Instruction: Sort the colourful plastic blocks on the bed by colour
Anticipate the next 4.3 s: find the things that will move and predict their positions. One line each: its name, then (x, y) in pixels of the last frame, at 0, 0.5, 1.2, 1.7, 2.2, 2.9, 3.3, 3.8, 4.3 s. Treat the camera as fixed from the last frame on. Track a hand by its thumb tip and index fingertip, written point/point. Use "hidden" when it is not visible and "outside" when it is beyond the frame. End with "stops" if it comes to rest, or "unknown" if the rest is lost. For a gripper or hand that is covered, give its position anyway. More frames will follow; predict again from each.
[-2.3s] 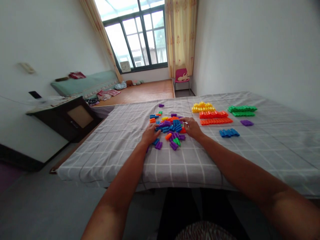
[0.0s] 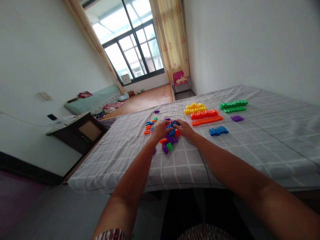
bunch of blue blocks: (175, 124) (182, 118) (181, 117) (178, 119) (201, 114) (224, 120) (219, 125) (219, 127) (219, 128)
bunch of blue blocks: (167, 128) (169, 126) (166, 132) (164, 135) (182, 123) (210, 129) (208, 128) (209, 130) (211, 130)
left hand: (170, 127)/(169, 124) (168, 128)/(170, 122) (161, 133)/(167, 130) (160, 136)/(168, 134) (181, 127)/(184, 120) (215, 134)/(215, 124) (210, 133)/(210, 124) (211, 136)/(211, 125) (175, 124)/(177, 122)
right hand: (174, 125)/(172, 122) (178, 120)/(179, 116) (178, 118)/(179, 116) (176, 120)/(175, 119) (201, 119)/(198, 113) (225, 132)/(219, 125) (221, 132)/(215, 124) (222, 134)/(215, 125) (227, 112)/(223, 117)

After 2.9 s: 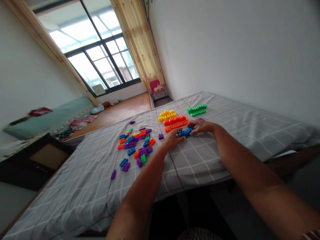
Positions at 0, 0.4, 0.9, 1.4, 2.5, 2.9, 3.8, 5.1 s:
bunch of blue blocks: (190, 125) (187, 129) (187, 131) stops
orange block: (152, 142) (152, 142) (152, 142) (152, 142) (152, 144) (175, 113) hidden hidden
orange block: hidden hidden hidden hidden (144, 134) (144, 134) (144, 134) (177, 116)
left hand: (184, 138)/(184, 129) (181, 138)/(181, 129) (182, 141)/(181, 130) (148, 135)/(150, 132) (114, 151)/(119, 147) (115, 152)/(119, 148) (119, 150)/(122, 145) (122, 143)/(121, 140)
right hand: (191, 135)/(187, 129) (189, 135)/(184, 128) (189, 138)/(184, 130) (190, 117)/(189, 122) (154, 146)/(152, 142) (173, 115)/(177, 114) (146, 132)/(145, 128) (178, 119)/(176, 114)

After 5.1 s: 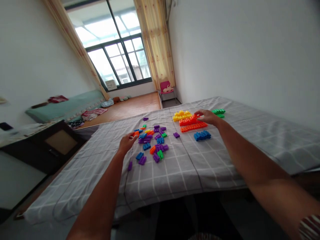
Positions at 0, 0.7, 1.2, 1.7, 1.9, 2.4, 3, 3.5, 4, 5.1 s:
orange block: (136, 135) (185, 126) (183, 127) (184, 128) hidden hidden hidden hidden hidden hidden
orange block: (137, 135) (137, 135) (137, 135) (137, 135) (141, 133) (152, 129) (165, 124) (182, 122) (183, 123) hidden
orange block: (150, 133) (150, 133) (150, 133) (150, 133) (150, 133) (150, 133) (150, 133) (150, 133) (150, 133) (180, 118)
left hand: (138, 136)/(137, 133) (188, 129)/(184, 126) (184, 131)/(182, 127) unknown
right hand: (197, 120)/(194, 115) (196, 128)/(190, 124) (198, 127)/(192, 126) (199, 118)/(196, 116) (199, 119)/(195, 118) (199, 119)/(195, 118) (193, 122)/(190, 119) (199, 122)/(196, 116) (201, 122)/(198, 119) (202, 117)/(197, 116)

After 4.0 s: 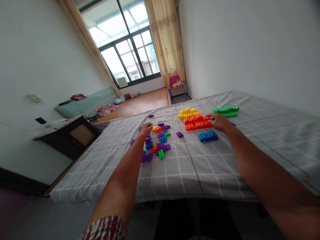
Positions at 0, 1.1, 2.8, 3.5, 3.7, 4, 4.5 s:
orange block: (159, 130) (185, 117) hidden hidden hidden hidden hidden
orange block: (144, 132) (144, 132) hidden (190, 122) (194, 122) (192, 120) (190, 121)
left hand: (153, 126)/(153, 125) (187, 117)/(183, 116) unknown
right hand: (209, 121)/(205, 118) (209, 116)/(204, 114) (208, 119)/(204, 117) (213, 112)/(209, 110) (212, 112)/(208, 111) (211, 114)/(206, 113) (211, 116)/(207, 114)

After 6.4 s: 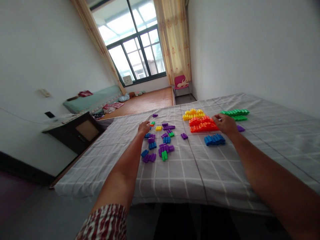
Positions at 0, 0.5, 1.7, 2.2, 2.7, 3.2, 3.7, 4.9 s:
small orange block: (151, 125) (152, 125) (190, 117) hidden hidden hidden hidden hidden
purple block: (165, 125) (165, 125) (165, 125) (165, 125) (165, 125) (180, 122) (216, 114) (247, 126)
left hand: (150, 124)/(150, 123) (154, 127)/(152, 126) (191, 121)/(191, 114) (156, 128)/(158, 126) (162, 127)/(164, 123) (180, 123)/(179, 123) (175, 126)/(175, 125) (133, 136)/(134, 133)
right hand: (213, 118)/(213, 119) (213, 117)/(212, 117) (215, 118)/(217, 118) (218, 120)/(218, 121) (218, 116)/(217, 117) (197, 127)/(195, 118) (218, 121)/(215, 113) (223, 137)/(220, 134)

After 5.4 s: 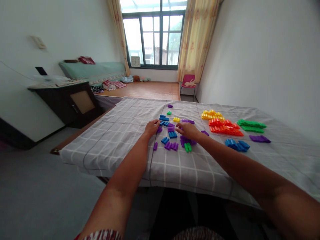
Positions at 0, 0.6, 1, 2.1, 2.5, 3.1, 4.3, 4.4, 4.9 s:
purple block: (181, 126) (177, 124) (200, 128) (270, 135) (268, 136) (271, 137) (287, 143) stops
purple block: (159, 130) (159, 130) (159, 127) (250, 121) (266, 131) (271, 133) (264, 139) stops
green block: (188, 147) (188, 147) (188, 147) (188, 147) (188, 147) (188, 147) (188, 147) (188, 147) (188, 136)
left hand: (159, 122)/(162, 122) (159, 124)/(158, 126) (161, 130)/(162, 127) (236, 125)/(236, 120) (256, 134)/(254, 129) (261, 135)/(256, 127) (175, 144)/(178, 140) (174, 144)/(177, 139) (187, 137)/(188, 132)
right hand: (174, 132)/(175, 128) (178, 128)/(176, 122) (201, 133)/(199, 125) (270, 140)/(264, 133) (268, 139)/(262, 132) (272, 137)/(268, 131) (202, 143)/(194, 137) (195, 144)/(187, 141) (195, 140)/(192, 139)

